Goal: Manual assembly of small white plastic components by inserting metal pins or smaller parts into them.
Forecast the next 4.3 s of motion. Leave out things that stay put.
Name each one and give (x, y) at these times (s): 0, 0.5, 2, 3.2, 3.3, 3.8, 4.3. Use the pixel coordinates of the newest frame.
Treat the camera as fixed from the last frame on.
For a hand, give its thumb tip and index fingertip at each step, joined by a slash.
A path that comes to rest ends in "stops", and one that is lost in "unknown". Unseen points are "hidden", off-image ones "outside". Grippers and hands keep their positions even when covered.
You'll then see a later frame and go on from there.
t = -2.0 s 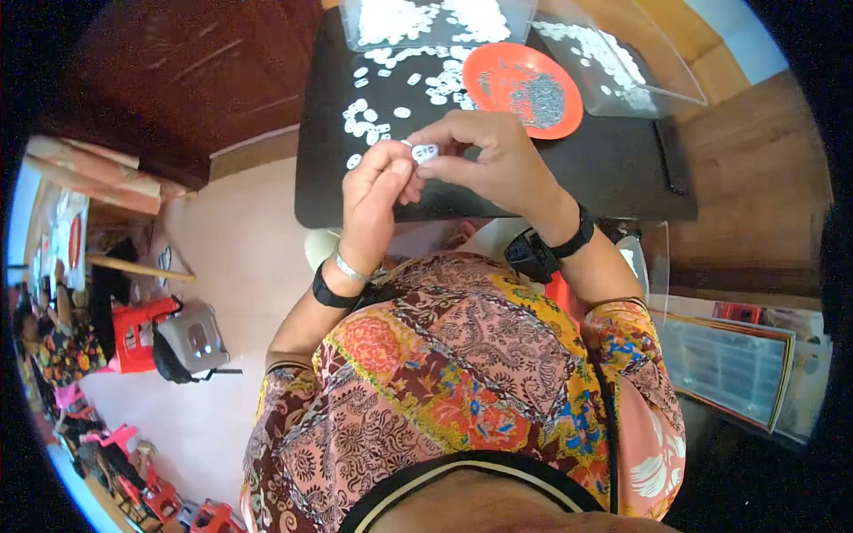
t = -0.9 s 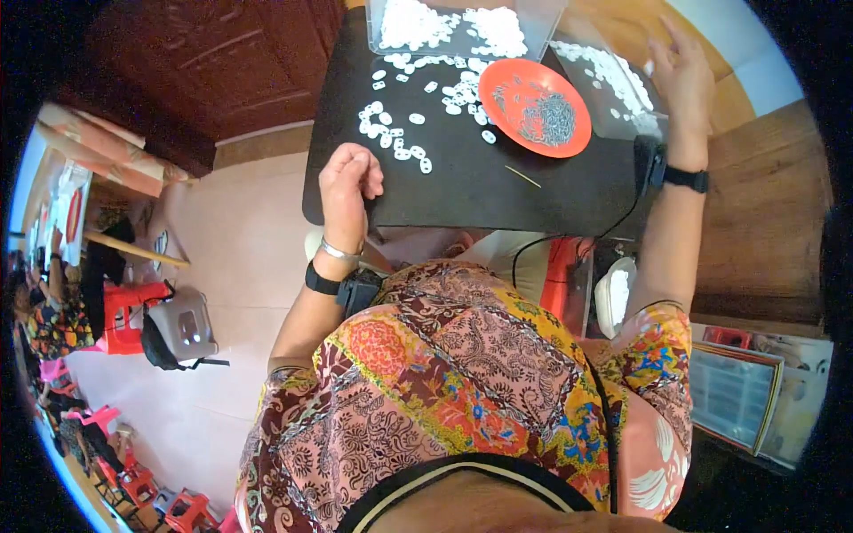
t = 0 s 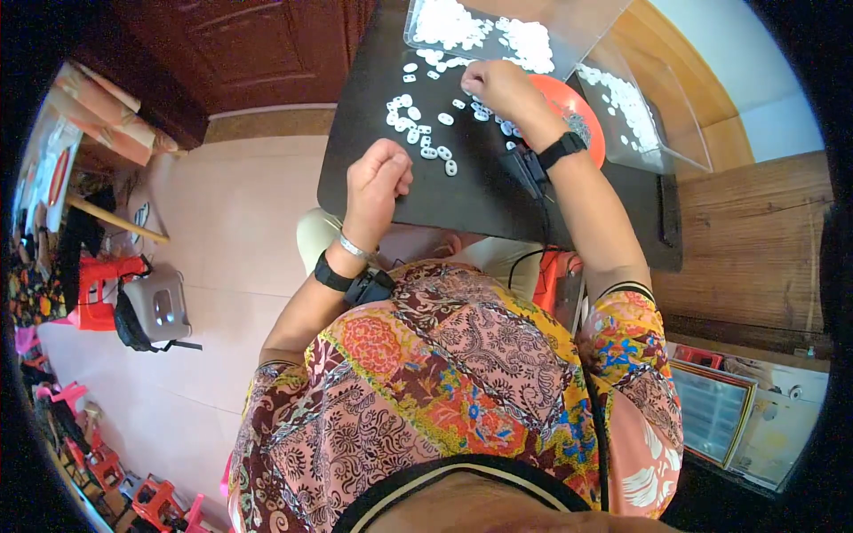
small white plastic connector: (468, 84) (449, 142) (438, 171) (426, 172) hidden hidden hidden
left hand: (402, 156)/(409, 168) (441, 150)/(445, 163) (434, 170)/(438, 182) (425, 175)/(427, 188) (438, 173)/(436, 188) (448, 171)/(443, 189) (446, 170)/(443, 184)
right hand: (468, 88)/(468, 83) (452, 130)/(446, 137) (473, 172)/(465, 162) (525, 125)/(526, 122) (531, 121)/(531, 115) (539, 111)/(543, 110) (544, 105)/(545, 99)

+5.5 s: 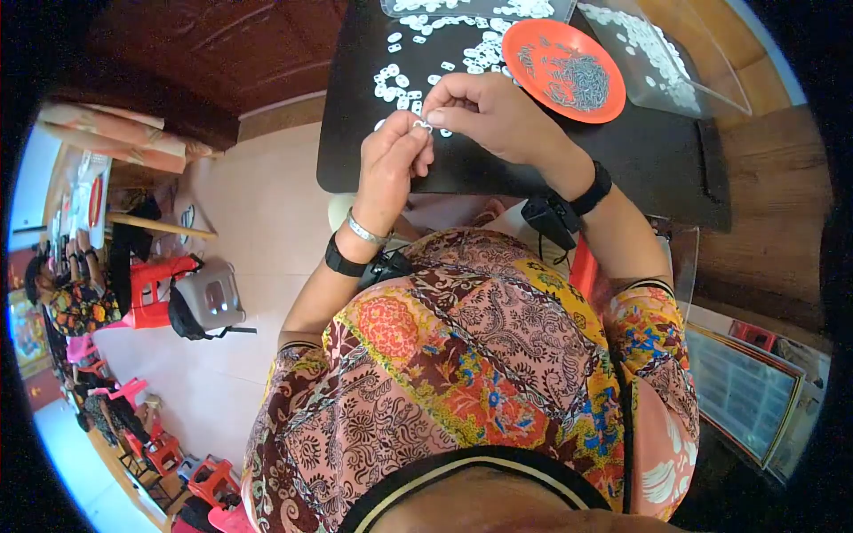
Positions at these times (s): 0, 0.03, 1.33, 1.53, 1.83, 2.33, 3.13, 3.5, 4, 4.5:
small white plastic connector: (421, 124) (421, 124) (418, 122) (402, 110) (403, 111) (404, 115) (424, 125) (430, 128) stops
oval white two-hole plastic piece: (435, 79) (435, 79) (435, 79) (435, 79) (435, 79) (437, 79) (434, 104) (434, 108) (435, 112) (435, 119)
left hand: (419, 128)/(427, 144) (419, 129)/(427, 145) (418, 129)/(425, 145) (402, 113)/(408, 129) (400, 117)/(408, 127) (402, 118)/(411, 133) (423, 127)/(430, 142) (426, 130)/(433, 145) (428, 134)/(433, 149) (431, 135)/(435, 151)
right hand: (435, 117)/(434, 116) (434, 117)/(434, 117) (435, 120)/(432, 116) (456, 66)/(452, 59) (448, 71)/(447, 62) (441, 79)/(434, 73) (443, 101)/(431, 96) (444, 107)/(431, 100) (443, 111)/(431, 105) (444, 116)/(434, 110)

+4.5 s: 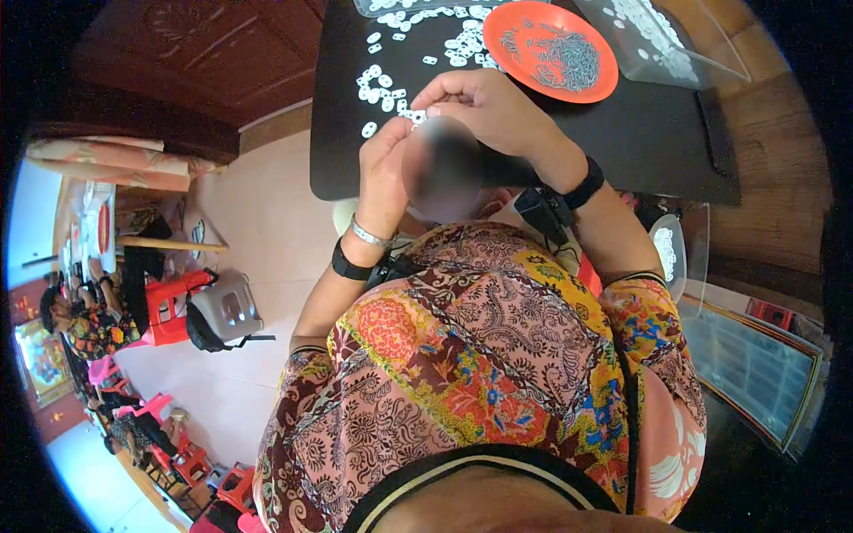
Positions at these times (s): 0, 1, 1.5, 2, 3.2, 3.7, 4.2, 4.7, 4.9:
oval white two-hole plastic piece: (418, 116) (420, 117) (429, 118) (431, 118) (426, 136) hidden hidden hidden hidden
small white plastic connector: (429, 60) (429, 60) (429, 60) (429, 60) (429, 60) (429, 60) (430, 61) (405, 84) (398, 131)
left hand: (417, 133)/(424, 148) (415, 129)/(427, 141) (418, 125)/(433, 142) (416, 122)/(434, 142) (410, 131)/(431, 142) (375, 129)/(395, 137) (374, 132)/(393, 139) (378, 130)/(402, 138) (392, 131)/(419, 143)
right hand: (428, 112)/(419, 107) (434, 137)/(417, 110) (442, 135)/(426, 107) (433, 135)/(428, 107) (429, 148)/(427, 135) outside (437, 58)/(437, 51) (418, 81)/(421, 77) (416, 128)/(411, 122)

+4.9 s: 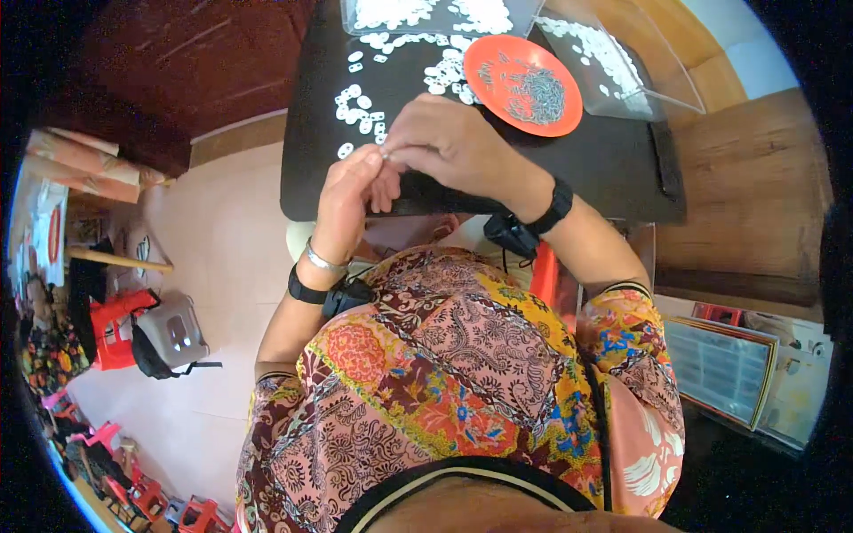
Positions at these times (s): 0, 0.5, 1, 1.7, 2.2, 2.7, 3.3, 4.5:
small white plastic connector: (384, 153) (402, 156) (396, 155) (396, 159) (395, 159) (394, 160) (394, 161) (375, 151)
right hand: (399, 152)/(394, 145) (407, 168)/(402, 149) (506, 65)/(505, 58) (530, 75)/(527, 73) (500, 78)/(506, 79) (500, 73)/(513, 80) (522, 75)/(531, 76) (386, 139)/(390, 145)

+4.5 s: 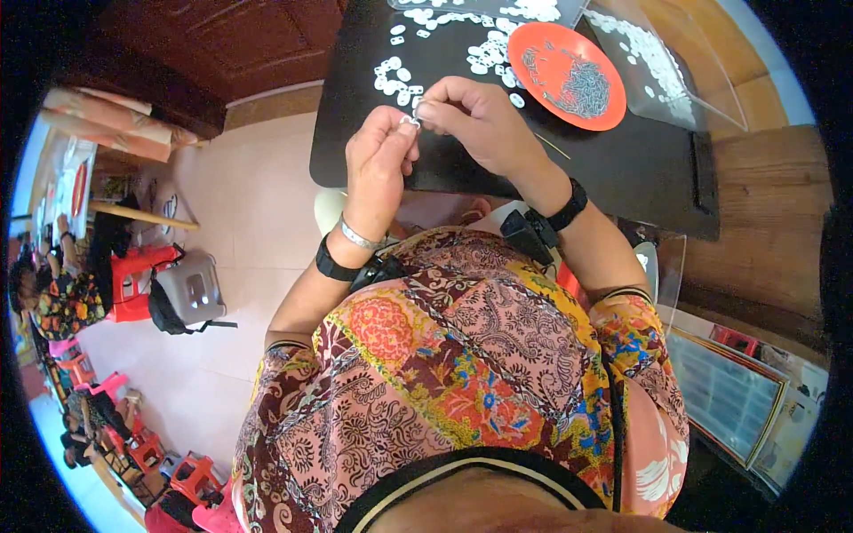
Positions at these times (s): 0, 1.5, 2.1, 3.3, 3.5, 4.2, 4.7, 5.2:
oval white two-hole plastic piece: (516, 100) (516, 100) (516, 100) (516, 100) (460, 147) (439, 111) (432, 113) (431, 112)
right hand: (423, 111)/(427, 118) (424, 115)/(432, 123) (488, 84)/(484, 74) (469, 160)/(464, 139) (462, 154)/(461, 137) (455, 108)/(443, 104) (447, 114)/(438, 104) (446, 113)/(439, 104)

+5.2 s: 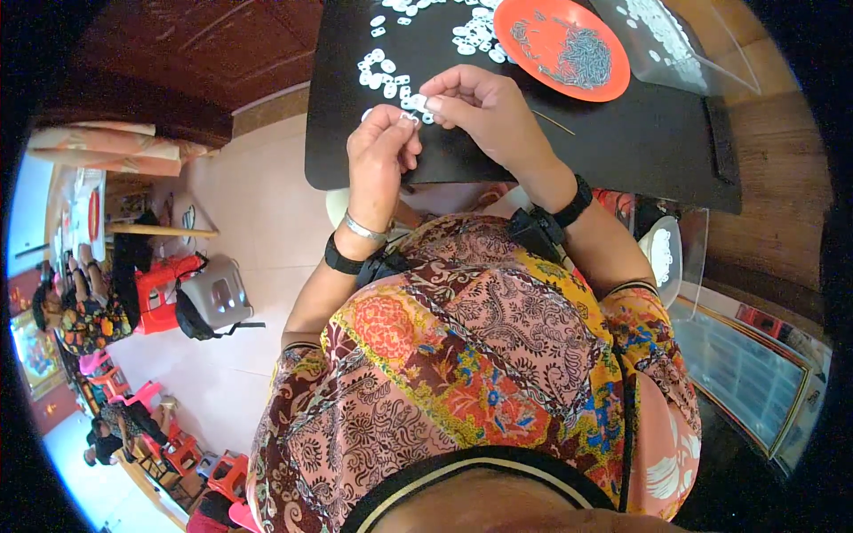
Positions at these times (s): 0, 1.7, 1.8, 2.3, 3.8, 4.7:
small white plastic connector: (409, 119) (421, 119) (422, 123) (425, 130) (422, 140) (429, 145)
oval white two-hole plastic piece: (418, 103) (420, 109) (420, 111) (424, 120) (418, 127) (425, 132)
left hand: (406, 120)/(413, 131) (404, 111)/(424, 125) (407, 112)/(422, 127) (408, 115)/(428, 126) (400, 126)/(417, 140) (411, 131)/(420, 148)
right hand: (432, 103)/(424, 94) (425, 129)/(422, 97) (426, 133)/(421, 101) (430, 133)/(419, 103) (421, 151)/(404, 121) (430, 160)/(412, 126)

